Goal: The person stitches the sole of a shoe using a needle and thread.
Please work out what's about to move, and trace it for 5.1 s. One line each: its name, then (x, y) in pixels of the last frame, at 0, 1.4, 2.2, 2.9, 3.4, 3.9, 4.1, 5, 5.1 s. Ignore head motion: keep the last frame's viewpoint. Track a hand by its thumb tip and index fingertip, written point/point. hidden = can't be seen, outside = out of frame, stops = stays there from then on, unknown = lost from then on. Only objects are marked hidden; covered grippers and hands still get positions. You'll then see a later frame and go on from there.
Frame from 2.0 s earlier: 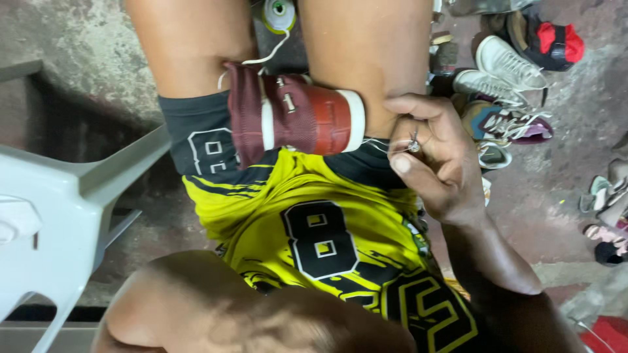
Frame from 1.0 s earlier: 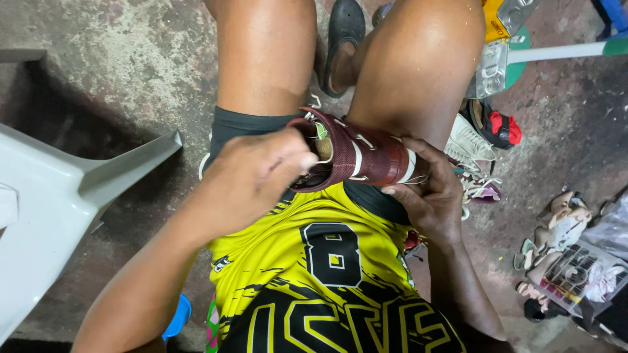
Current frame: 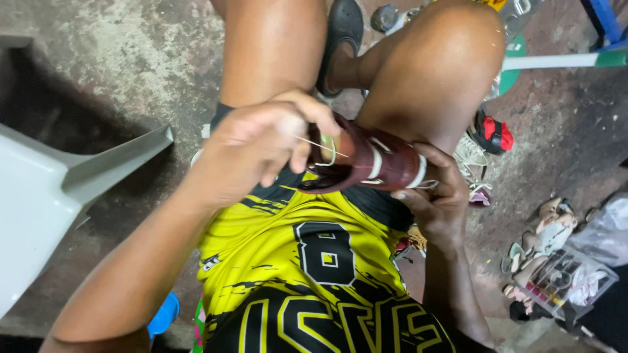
maroon boat shoe with white sole: (365, 157) (363, 147) (325, 137) (327, 156) (328, 156) (328, 130) (324, 135) (322, 116) (331, 118)
stitching awl needle with wooden handle: (430, 183) (421, 180) (413, 180) (437, 169) (444, 175) (457, 150) (410, 160) (373, 164) (382, 169)
white stitching thread: (319, 145) (409, 176) (379, 173) (451, 144) (458, 147) (401, 143) (494, 164) (451, 157) (430, 153)
left hand: (299, 128)/(286, 154) (325, 159)/(338, 135) (306, 157)/(307, 124) (302, 190)/(315, 149) (265, 216)/(298, 173) (289, 131)/(292, 102) (262, 128)/(282, 98) (302, 154)/(285, 96) (323, 172)/(310, 127)
right hand: (394, 190)/(417, 146) (381, 186)/(400, 134) (394, 184)/(399, 176) (430, 177)/(416, 191) (455, 167)/(431, 182) (460, 159)/(456, 140) (423, 175)/(416, 152) (399, 196)/(388, 163) (406, 195)/(394, 165)

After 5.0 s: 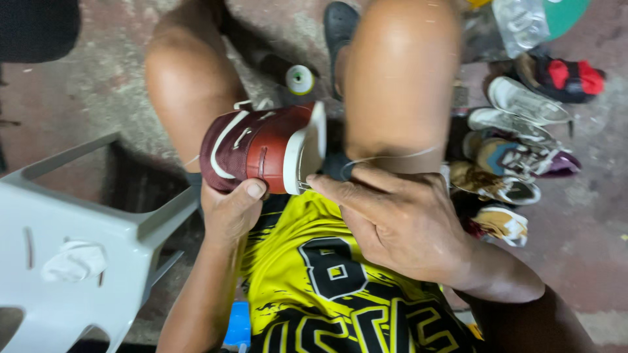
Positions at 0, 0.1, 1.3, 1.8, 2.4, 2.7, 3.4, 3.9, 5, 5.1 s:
maroon boat shoe with white sole: (263, 149) (278, 147) (303, 150) (332, 163) (326, 163) (330, 164) (319, 158) (315, 162) (295, 164) (296, 162)
stitching awl needle with wooden handle: (308, 183) (333, 182) hidden hidden hidden hidden (399, 174) (411, 170) hidden hidden
white stitching thread: (392, 157) (383, 155) (383, 154) (253, 211) (225, 187) (231, 186) (224, 187) (265, 214) (217, 190) (222, 187)
left hand: (258, 185)/(244, 136) (293, 194)/(276, 155) (339, 202)/(330, 182) (223, 219)/(226, 228) (310, 201)/(307, 198) (298, 206)/(291, 201) (302, 193)/(308, 184) (230, 219)/(240, 221) (297, 205)/(298, 168) (299, 196)/(303, 152)
right hand: (348, 207)/(317, 180) (368, 202)/(340, 177) (367, 187)/(357, 180) (408, 178)/(404, 172) (423, 169)/(414, 162) (428, 168)/(422, 161) (406, 178)/(393, 171) (405, 182)/(394, 173) (382, 189)/(372, 184) (378, 187)/(372, 181)

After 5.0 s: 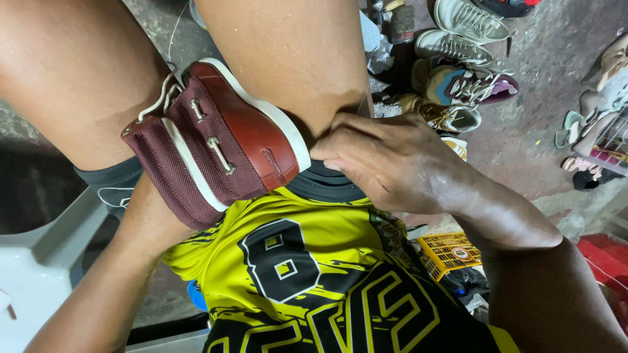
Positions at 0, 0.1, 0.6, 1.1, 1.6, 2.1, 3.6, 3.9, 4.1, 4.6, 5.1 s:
maroon boat shoe with white sole: (218, 142) (216, 141) (215, 145) (208, 144) (193, 145) (193, 145) (193, 145) (193, 145) (193, 145) (206, 154) (230, 147)
stitching awl needle with wooden handle: hidden hidden hidden (370, 124) hidden hidden hidden hidden hidden (342, 159) (347, 143)
white stitching thread: (113, 194) (114, 193) (107, 187) (326, 145) (321, 154) (311, 210) (322, 149) (305, 186) (314, 182) (316, 151) (189, 207)
left hand: (234, 189)/(227, 141) (234, 179)/(227, 123) (233, 186)/(230, 143) (215, 174)/(209, 130) (219, 225)/(190, 208) (309, 168)/(297, 163) (339, 206)/(298, 79) (343, 205)/(313, 84) (346, 202)/(315, 74) (170, 214)/(170, 188) (159, 204)/(166, 212)
right hand: (333, 160)/(322, 157) (329, 159)/(321, 153) (311, 175)/(328, 151) (337, 163)/(398, 121) (348, 157)/(401, 133) (329, 227)/(359, 191) (371, 98)/(375, 98) (520, 47)/(503, 21) (378, 149)/(363, 118) (311, 205)/(300, 125) (308, 173)/(306, 105)

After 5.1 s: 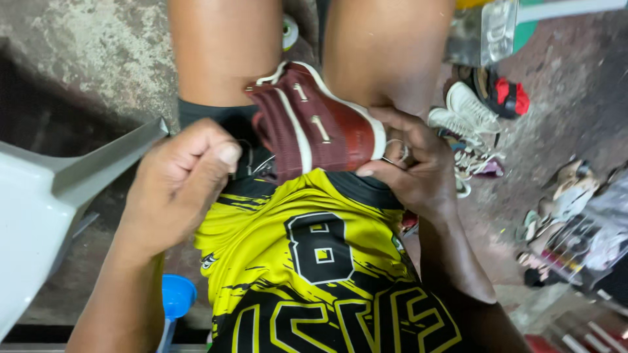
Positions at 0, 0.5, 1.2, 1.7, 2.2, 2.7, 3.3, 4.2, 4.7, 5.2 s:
maroon boat shoe with white sole: (314, 123) (326, 129) (316, 120) (313, 123) (317, 120) (309, 120) (294, 117) (285, 142) (317, 126) (279, 130)
stitching awl needle with wooden handle: (400, 152) (411, 149) (399, 153) (399, 155) (402, 151) (402, 161) (395, 158) (432, 147) (429, 162) (384, 152)
white stitching thread: (257, 165) (288, 157) (393, 155) (187, 151) (387, 147) (375, 154) (355, 159) (430, 120) (428, 120) (347, 154)
left hand: (232, 153)/(231, 164) (263, 169)/(257, 159) (276, 161)/(267, 143) (129, 117)/(123, 114) (298, 158)/(310, 144) (290, 154)/(306, 97) (274, 151)/(271, 103) (274, 195)/(272, 130) (306, 207)/(301, 152) (206, 148)/(226, 84)
right hand: (357, 170)/(375, 112) (380, 164)/(396, 112) (359, 168)/(374, 116) (355, 171)/(368, 113) (358, 166)/(374, 108) (364, 181)/(395, 99) (378, 165)/(386, 161) (417, 153)/(408, 169) (447, 139)/(413, 163) (408, 167)/(397, 143)

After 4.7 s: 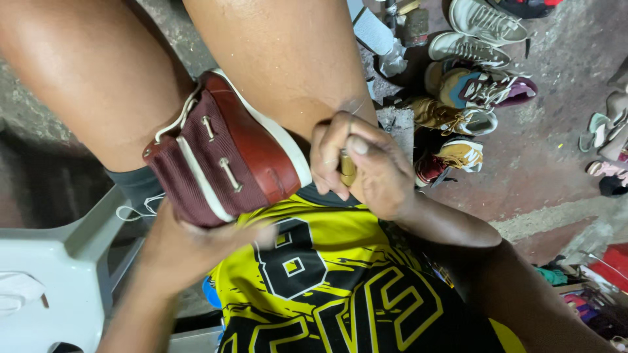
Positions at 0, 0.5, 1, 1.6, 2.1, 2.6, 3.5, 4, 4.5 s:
maroon boat shoe with white sole: (226, 155) (172, 178) (185, 173) (173, 148) (199, 144) (211, 136) (294, 138) (278, 133) (285, 135)
stitching awl needle with wooden handle: (348, 162) (289, 170) (181, 249) (249, 194) hidden hidden hidden hidden hidden
white stitching thread: (348, 106) (269, 172) (328, 151) (304, 128) (304, 128) (304, 128) hidden hidden (212, 232)
left hand: (253, 231)/(242, 172) (96, 228)/(114, 146) (91, 231)/(123, 152) (177, 208)/(159, 149) (259, 209)/(241, 176) (271, 208)/(252, 166) (87, 242)/(91, 235) (265, 200)/(266, 200) (181, 232)/(195, 237)
right hand: (358, 134)/(335, 165) (324, 176)/(297, 158) (232, 244)/(181, 237) (305, 207)/(262, 186) (315, 183)/(282, 172) (316, 182)/(288, 164) (384, 143)/(381, 134) (383, 140)/(383, 129) (377, 139)/(369, 129)

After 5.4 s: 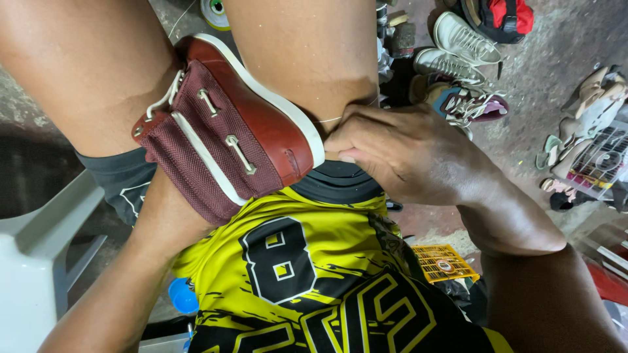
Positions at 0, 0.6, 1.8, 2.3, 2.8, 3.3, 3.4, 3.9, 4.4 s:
maroon boat shoe with white sole: (231, 132) (221, 132) (183, 133) stops
stitching awl needle with wooden handle: (332, 155) hidden hidden hidden hidden (402, 156) (387, 164) hidden hidden
white stitching thread: (329, 120) (327, 118) (321, 144) (315, 121) (224, 175) (332, 172) (323, 194) (306, 142) (322, 186)
left hand: (252, 182)/(242, 135) (240, 186)/(234, 150) (316, 208)/(298, 187) (294, 169)/(290, 150) (191, 168)/(182, 123) (291, 192)/(310, 118) (314, 203)/(332, 112) (322, 213)/(305, 92) (302, 206)/(304, 133)
right hand: (341, 161)/(331, 148) (338, 155)/(335, 147) (349, 158)/(404, 139) (335, 156)/(339, 117) (472, 55)/(500, 17) (361, 174)/(360, 173) (341, 181)/(342, 175) (536, 22)/(532, 30) (340, 160)/(320, 125)

